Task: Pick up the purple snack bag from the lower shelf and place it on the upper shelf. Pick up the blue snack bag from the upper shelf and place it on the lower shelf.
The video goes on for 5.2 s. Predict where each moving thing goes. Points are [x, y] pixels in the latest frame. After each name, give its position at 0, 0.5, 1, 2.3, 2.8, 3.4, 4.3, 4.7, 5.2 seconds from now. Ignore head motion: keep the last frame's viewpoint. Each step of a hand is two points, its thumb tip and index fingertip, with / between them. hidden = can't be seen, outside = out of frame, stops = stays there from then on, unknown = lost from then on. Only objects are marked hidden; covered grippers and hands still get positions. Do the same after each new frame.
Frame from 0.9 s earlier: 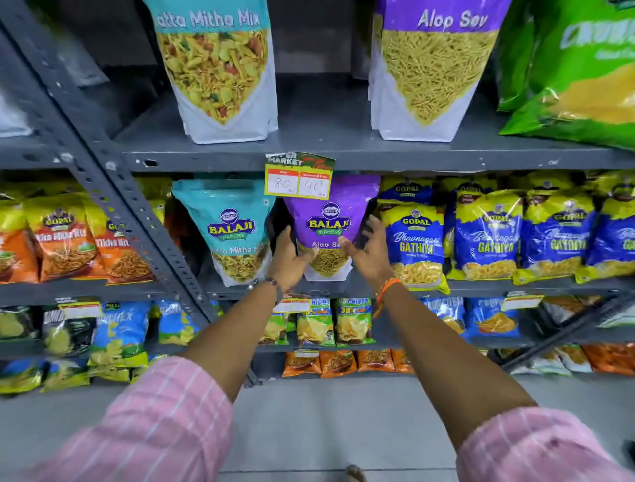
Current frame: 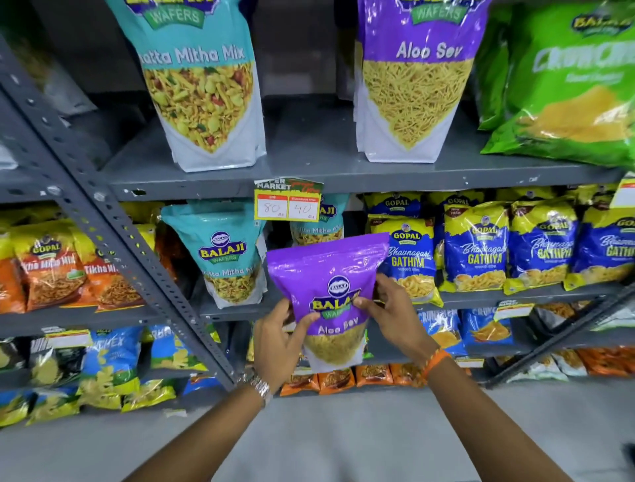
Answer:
purple Aloo Sev snack bag: [331, 306] [318, 194] [306, 27] [301, 55] stops
teal Khatta Mitha Mix snack bag: [198, 68] [198, 68] [198, 68] [218, 68] [188, 70] [148, 113] [316, 301] [321, 252] [317, 255]
left hand: [316, 312]/[308, 300] [279, 181]/[268, 154] outside [212, 133]/[173, 101] [175, 138]/[108, 114] [117, 225]/[66, 184] [315, 357]/[293, 322] [309, 291]/[298, 264] [305, 285]/[291, 256]
right hand: [357, 298]/[357, 283] [362, 170]/[359, 152] outside [216, 135]/[229, 100] [184, 130]/[207, 95] [156, 187]/[168, 149] [322, 342]/[327, 331] [331, 283]/[342, 271] [334, 282]/[342, 267]

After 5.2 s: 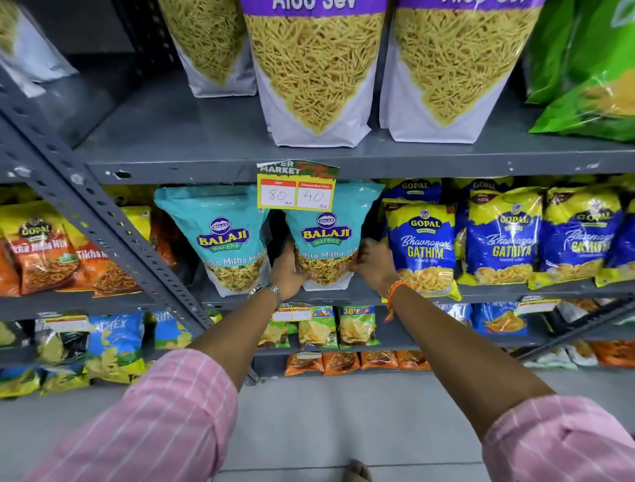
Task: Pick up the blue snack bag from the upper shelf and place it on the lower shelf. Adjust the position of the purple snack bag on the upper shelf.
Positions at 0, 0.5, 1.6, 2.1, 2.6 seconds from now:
purple Aloo Sev snack bag: [316, 35] [316, 35] outside outside outside
left hand: [313, 274]/[298, 241] [309, 277]/[296, 244] [294, 66]/[263, 26] [179, 87]/[152, 45] [167, 85]/[140, 45]
right hand: [345, 271]/[354, 255] [346, 258]/[370, 242] [329, 66]/[339, 45] [216, 78]/[237, 55] [202, 75]/[230, 56]

